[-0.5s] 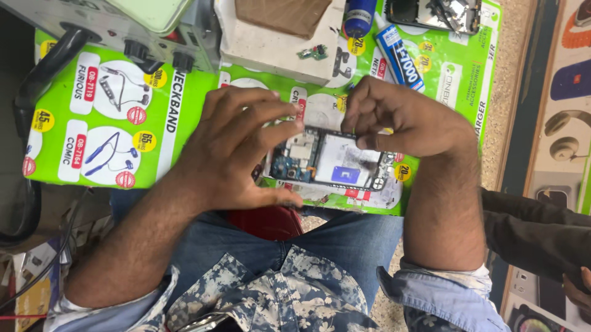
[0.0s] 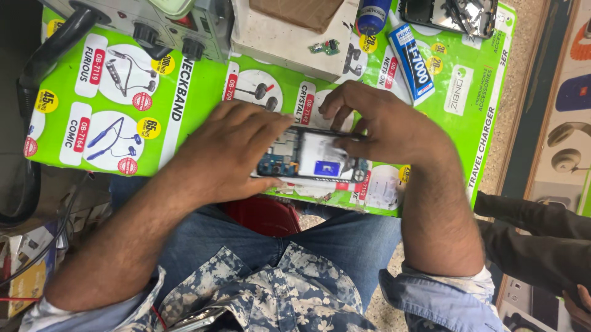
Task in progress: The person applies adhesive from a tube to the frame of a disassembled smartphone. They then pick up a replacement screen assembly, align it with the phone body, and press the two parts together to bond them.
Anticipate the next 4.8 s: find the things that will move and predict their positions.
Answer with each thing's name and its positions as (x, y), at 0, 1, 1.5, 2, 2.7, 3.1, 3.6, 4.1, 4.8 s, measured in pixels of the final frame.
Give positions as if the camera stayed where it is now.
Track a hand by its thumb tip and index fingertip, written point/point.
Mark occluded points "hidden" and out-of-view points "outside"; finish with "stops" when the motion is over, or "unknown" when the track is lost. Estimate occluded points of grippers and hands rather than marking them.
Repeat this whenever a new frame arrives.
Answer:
disassembled smartphone: (312, 157) (288, 152) (290, 150) (290, 151) (292, 151) (281, 132) stops
left hand: (276, 187)/(287, 118) (262, 181)/(263, 117) (259, 177)/(260, 120) (262, 180)/(260, 124) (262, 178)/(263, 124) (268, 155)/(255, 89) (334, 166)/outside (331, 189)/outside outside/(175, 271)
right hand: (340, 146)/(328, 113) (328, 188)/(294, 118) (324, 175)/(300, 117) (323, 175)/(305, 118) (324, 179)/(304, 121) (493, 89)/(367, 35) (330, 193)/(295, 62) (344, 139)/(339, 59) (324, 120)/(331, 63)

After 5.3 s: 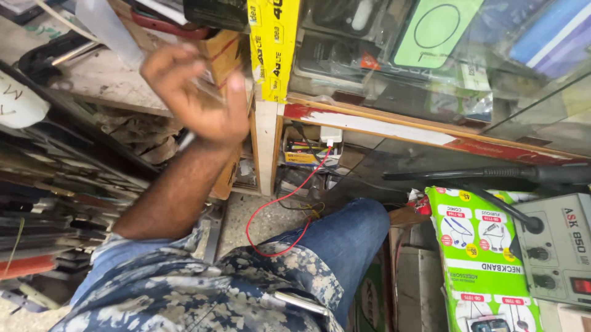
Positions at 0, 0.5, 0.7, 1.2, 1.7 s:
left hand: (233, 78)/(199, 69) (391, 270)/(515, 184) outside/(585, 282) outside/(543, 301) outside
right hand: (528, 237)/(584, 225) (490, 291)/(562, 271) (448, 273)/(526, 240) (447, 328)/(580, 300) outside

